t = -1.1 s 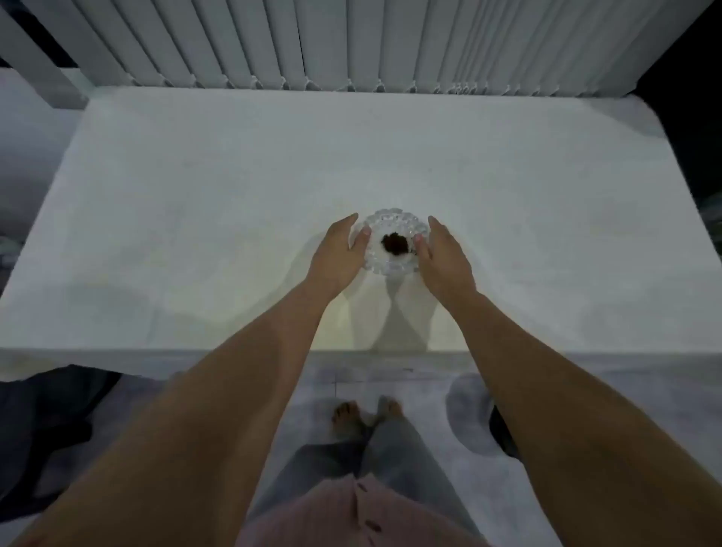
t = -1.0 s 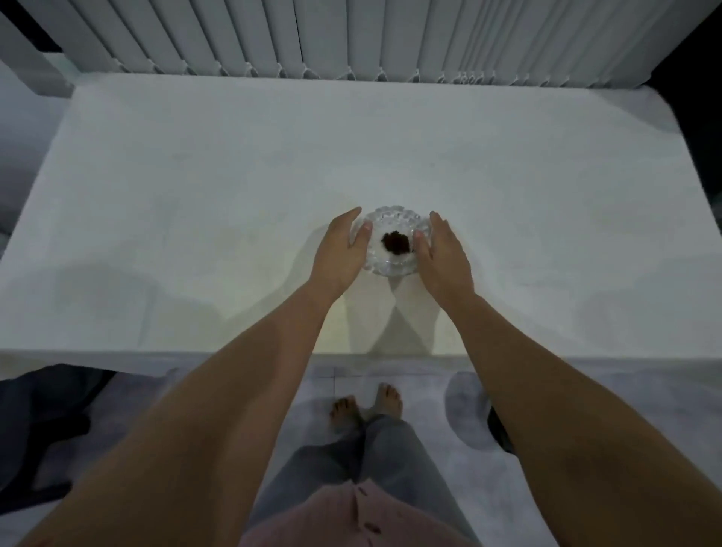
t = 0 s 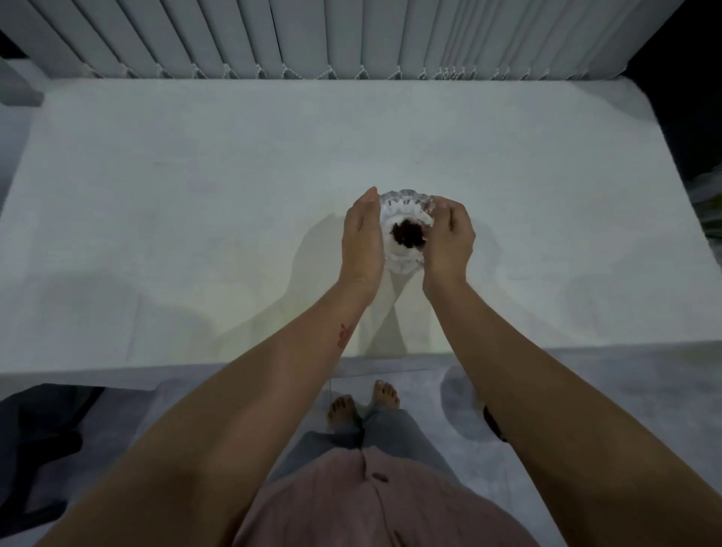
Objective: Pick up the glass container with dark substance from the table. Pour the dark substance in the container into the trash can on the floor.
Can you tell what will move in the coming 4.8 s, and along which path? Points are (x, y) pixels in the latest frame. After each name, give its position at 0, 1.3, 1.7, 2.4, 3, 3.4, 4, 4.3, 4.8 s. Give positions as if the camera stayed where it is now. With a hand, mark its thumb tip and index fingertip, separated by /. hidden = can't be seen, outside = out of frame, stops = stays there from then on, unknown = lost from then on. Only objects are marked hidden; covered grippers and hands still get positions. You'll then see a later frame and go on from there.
clear cut-glass ashtray: (405, 230) (642, 378) (699, 427) (672, 468) (576, 426) (560, 423) (572, 421) (566, 421) (564, 420)
black lined trash can: (493, 423) (493, 423) (493, 423) (493, 423) (493, 423) (532, 390) (547, 397) stops
left hand: (378, 197)/(381, 191) (604, 337)/(615, 331) (678, 385)/(677, 378) (642, 442)/(631, 429) (527, 405)/(519, 391) (512, 398)/(506, 385) (531, 399)/(527, 383) stops
right hand: (443, 210)/(425, 203) (678, 352)/(665, 344) outside/(713, 388) (708, 453)/(687, 440) (603, 419)/(592, 409) (586, 417)/(577, 407) (590, 411)/(583, 400) (581, 410)/(575, 402) (580, 411)/(575, 403)

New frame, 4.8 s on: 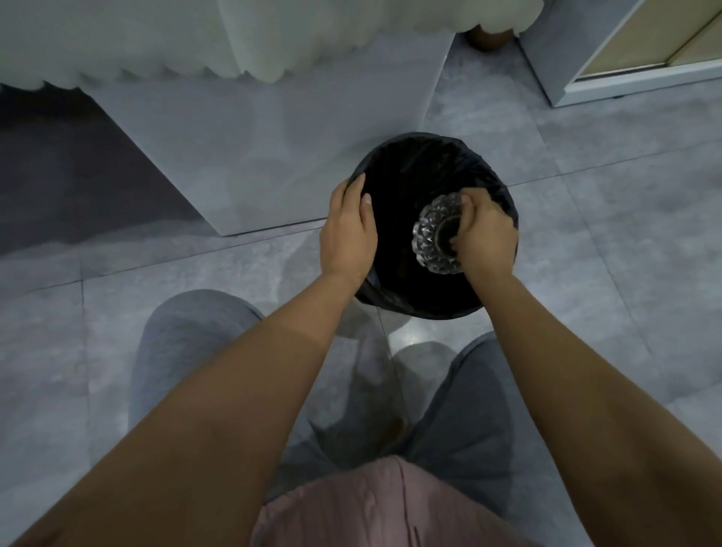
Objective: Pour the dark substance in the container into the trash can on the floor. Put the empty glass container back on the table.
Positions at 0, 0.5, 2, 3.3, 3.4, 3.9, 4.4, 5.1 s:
black lined trash can: (429, 226) (410, 223) (386, 264) stops
left hand: (362, 195)/(357, 172) (339, 213)/(330, 193) unknown

